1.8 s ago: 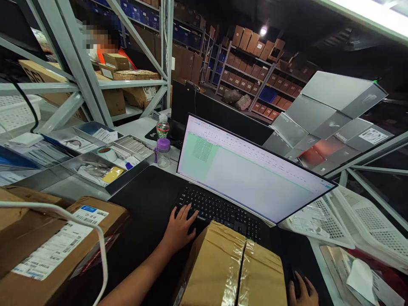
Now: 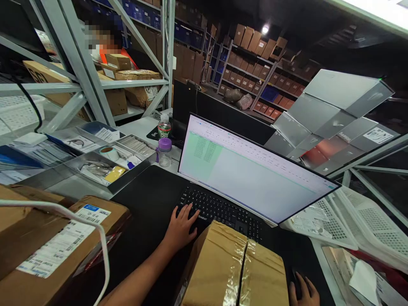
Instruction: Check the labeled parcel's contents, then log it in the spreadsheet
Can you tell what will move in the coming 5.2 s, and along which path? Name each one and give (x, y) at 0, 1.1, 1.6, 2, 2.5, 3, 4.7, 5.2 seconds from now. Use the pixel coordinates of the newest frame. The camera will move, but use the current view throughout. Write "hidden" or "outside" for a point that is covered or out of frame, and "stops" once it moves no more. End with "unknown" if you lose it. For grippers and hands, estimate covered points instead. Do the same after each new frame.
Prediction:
black computer mouse: hidden (301, 277) (306, 288) (300, 278) (298, 284) (296, 284) hidden hidden

